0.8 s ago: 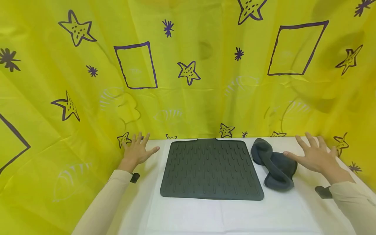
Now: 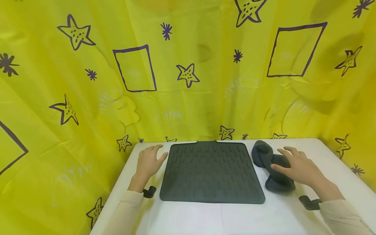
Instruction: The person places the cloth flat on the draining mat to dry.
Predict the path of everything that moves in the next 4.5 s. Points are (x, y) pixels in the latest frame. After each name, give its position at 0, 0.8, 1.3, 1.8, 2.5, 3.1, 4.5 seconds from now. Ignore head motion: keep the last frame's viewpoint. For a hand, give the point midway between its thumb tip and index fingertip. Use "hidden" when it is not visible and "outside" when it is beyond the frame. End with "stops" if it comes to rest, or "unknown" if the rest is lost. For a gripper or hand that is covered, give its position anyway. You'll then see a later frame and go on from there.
dark gray cloth: (273, 166) (273, 166) (272, 165) (273, 165) (270, 162) (265, 160) (243, 162)
left hand: (167, 150) (172, 154) (171, 162) (169, 164) stops
right hand: (279, 159) (269, 157) (270, 160) (271, 163) (275, 155) (272, 144) (247, 144)

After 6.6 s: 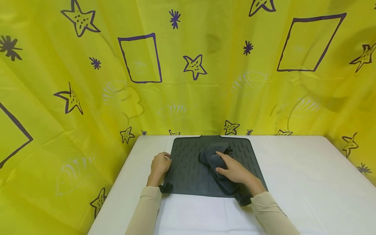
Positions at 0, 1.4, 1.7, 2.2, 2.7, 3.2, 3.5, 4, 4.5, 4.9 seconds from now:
left hand: (172, 158) (216, 175) (216, 177) (216, 177) (217, 177) (213, 170) (208, 168) (211, 168) (214, 168) (214, 164)
right hand: (219, 160) (237, 172) (234, 179) (237, 179) (236, 184) (239, 170) (239, 168) (234, 174) (236, 167) (239, 170)

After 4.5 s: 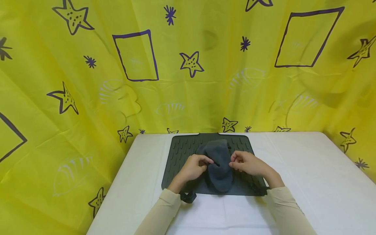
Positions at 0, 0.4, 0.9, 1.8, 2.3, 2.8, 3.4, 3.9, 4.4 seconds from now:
left hand: (212, 166) (212, 162) (209, 157) (205, 178) (197, 164) (193, 167) (184, 163) (187, 180) (193, 163)
right hand: (234, 165) (237, 167) (241, 158) (240, 179) (247, 163) (255, 165) (257, 167) (255, 169) (248, 161)

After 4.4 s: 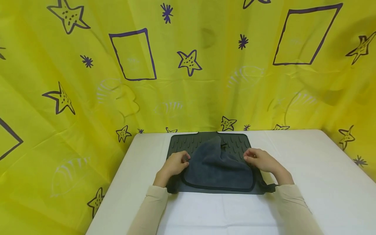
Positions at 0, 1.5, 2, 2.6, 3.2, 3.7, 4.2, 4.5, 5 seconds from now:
left hand: (192, 162) (187, 166) (188, 166) (196, 150) (203, 152) (200, 147) (195, 144) (193, 146) (190, 140)
right hand: (246, 160) (243, 166) (244, 165) (232, 157) (230, 160) (232, 155) (238, 144) (241, 144) (242, 147)

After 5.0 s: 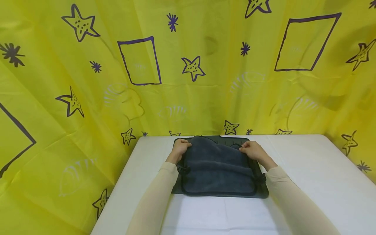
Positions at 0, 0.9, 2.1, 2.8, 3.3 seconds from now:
left hand: (193, 143) (194, 145) (190, 143) (189, 148) (190, 157)
right hand: (245, 151) (246, 146) (245, 145) (249, 156) (252, 171)

